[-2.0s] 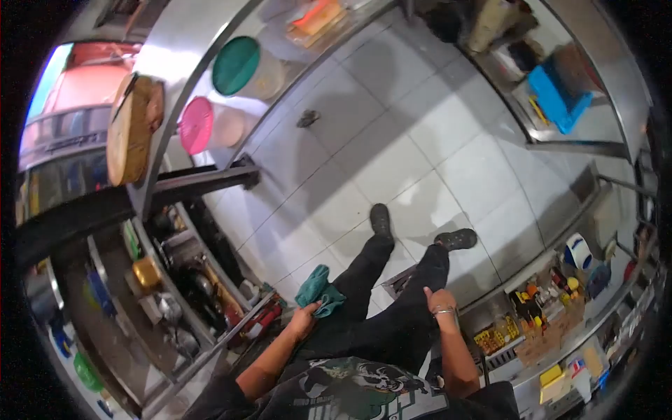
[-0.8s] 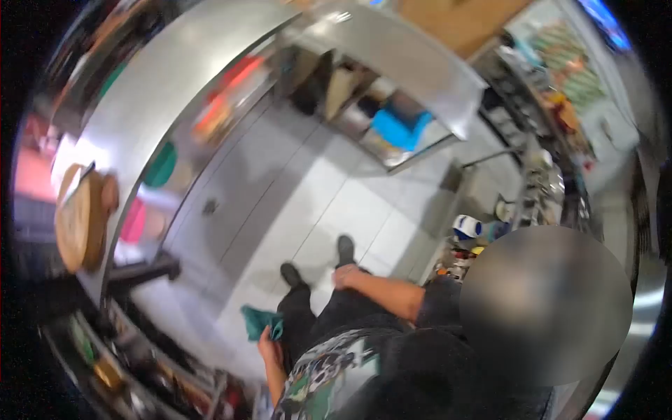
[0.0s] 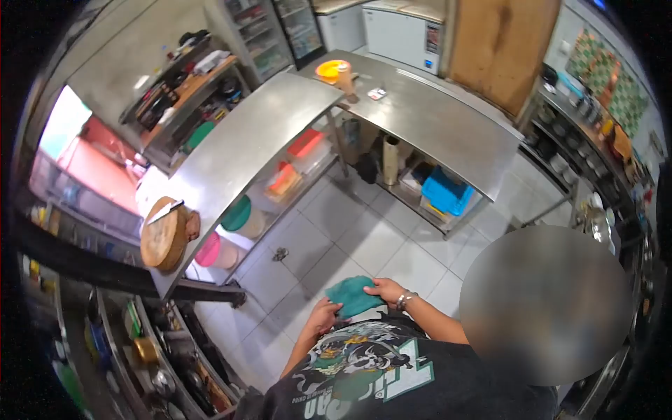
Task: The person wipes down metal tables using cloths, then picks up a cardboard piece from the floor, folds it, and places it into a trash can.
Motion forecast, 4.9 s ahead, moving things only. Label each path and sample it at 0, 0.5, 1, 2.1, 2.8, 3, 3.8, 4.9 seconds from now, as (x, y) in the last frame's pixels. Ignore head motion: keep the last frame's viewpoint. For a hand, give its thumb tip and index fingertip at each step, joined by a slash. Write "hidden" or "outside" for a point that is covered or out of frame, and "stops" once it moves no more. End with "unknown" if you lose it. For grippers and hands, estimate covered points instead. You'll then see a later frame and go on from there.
teal cloth: (353, 295) (382, 277) (280, 300) (207, 192) (219, 189) (217, 184) (215, 191) hidden
left hand: (339, 303)/(340, 292) (331, 344)/(332, 340) (295, 371)/(304, 369) (203, 315)/(203, 316) (153, 238)/(144, 250) (151, 238)/(140, 253) (153, 236)/(143, 249) outside
right hand: (364, 288)/(362, 289) (382, 271)/(383, 268) (282, 293)/(279, 287) (211, 194)/(207, 187) (213, 191)/(210, 184) (215, 187)/(212, 180) (210, 193)/(207, 186) (260, 312)/(249, 308)

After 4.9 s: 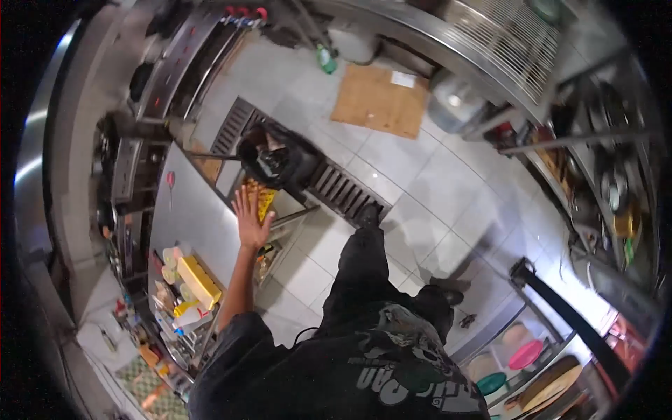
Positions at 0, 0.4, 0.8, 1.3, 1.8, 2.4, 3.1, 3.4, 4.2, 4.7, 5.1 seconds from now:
left hand: (276, 212)/(258, 188) (260, 167)/(249, 149) (278, 162)/(266, 167) (310, 184)/(303, 191) (286, 224)/(281, 222) (282, 216)/(279, 216) (299, 180)/(298, 185) (333, 163)/(322, 173) (340, 164)/(326, 167) (339, 157)/(325, 163) (342, 176)/(327, 180)
right hand: (461, 358)/(473, 356) (487, 225)/(502, 211) (349, 0)/outside (346, 8)/outside (349, 9)/outside (348, 8)/outside (343, 9)/outside (370, 59)/(373, 59) (418, 49)/(423, 49) (417, 43)/(421, 41) (415, 43)/(418, 40)

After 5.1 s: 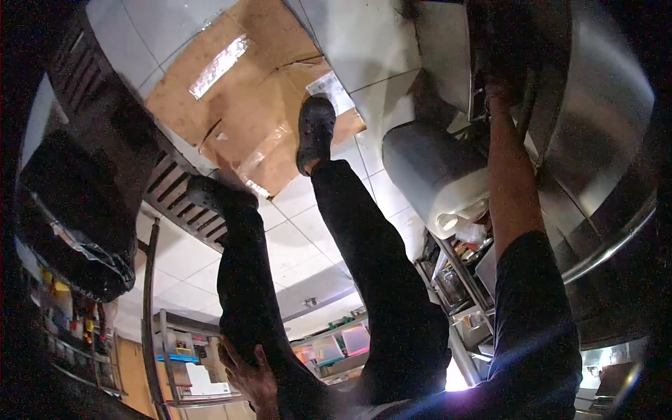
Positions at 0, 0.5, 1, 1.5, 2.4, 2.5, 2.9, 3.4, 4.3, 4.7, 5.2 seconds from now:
left hand: (255, 351)/(223, 343) (267, 350)/(231, 343) outside unknown
right hand: (489, 69)/(496, 67) (457, 92)/(470, 85) unknown

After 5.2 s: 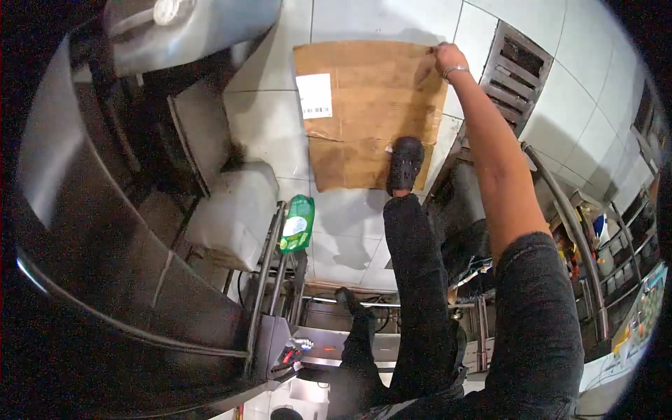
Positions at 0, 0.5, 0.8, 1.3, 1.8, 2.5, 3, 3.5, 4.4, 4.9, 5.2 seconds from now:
flattened cardboard with white label: (370, 113) (369, 112) (369, 111) (370, 117) (365, 177) (358, 262) (368, 267) (381, 229) (371, 192) stops
right hand: (440, 58)/(438, 54) (441, 63)/(439, 43) (443, 71)/(444, 53) (457, 68)/(454, 66) (440, 238)/(438, 225) (390, 346)/(392, 346) (391, 348)/(396, 345) (408, 312)/(416, 299) (398, 270)/(408, 265) (388, 317)/(396, 307) (392, 322)/(396, 315)

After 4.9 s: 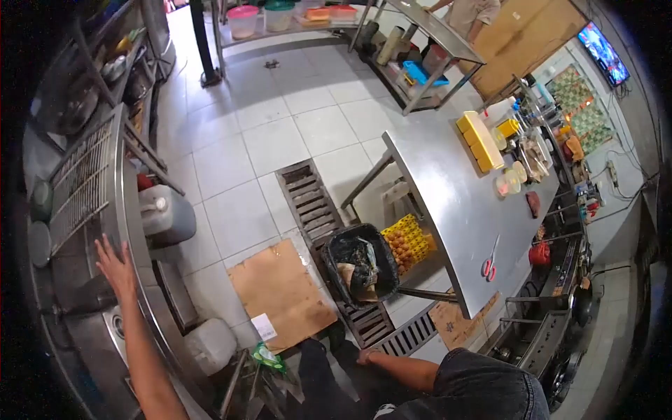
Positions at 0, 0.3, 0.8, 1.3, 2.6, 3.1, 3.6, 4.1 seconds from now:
flattened cardboard with white label: (281, 295) (281, 295) (281, 295) (277, 294) (253, 277) (191, 200) (234, 161) (258, 153)
right hand: (356, 362)/(361, 356) (360, 362)/(364, 358) (320, 312)/(322, 307) (304, 286)/(301, 276) (281, 265)/(281, 266) (251, 104)/(249, 96) (303, 69)/(295, 59) (324, 71)/(319, 59)

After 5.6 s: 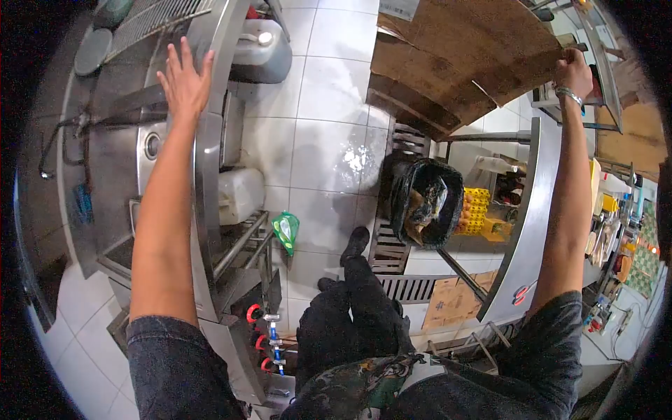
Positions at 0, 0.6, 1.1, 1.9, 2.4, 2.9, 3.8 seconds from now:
flattened cardboard with white label: (460, 63) (480, 47) (450, 78) (437, 136) (441, 150) (436, 142) (433, 136)
right hand: (558, 55)/(567, 49) (599, 49)/(603, 44) (534, 111)/(539, 99) (497, 203)/(499, 198) (500, 216)/(494, 216) (491, 212)/(484, 216) (401, 287)/(411, 276)

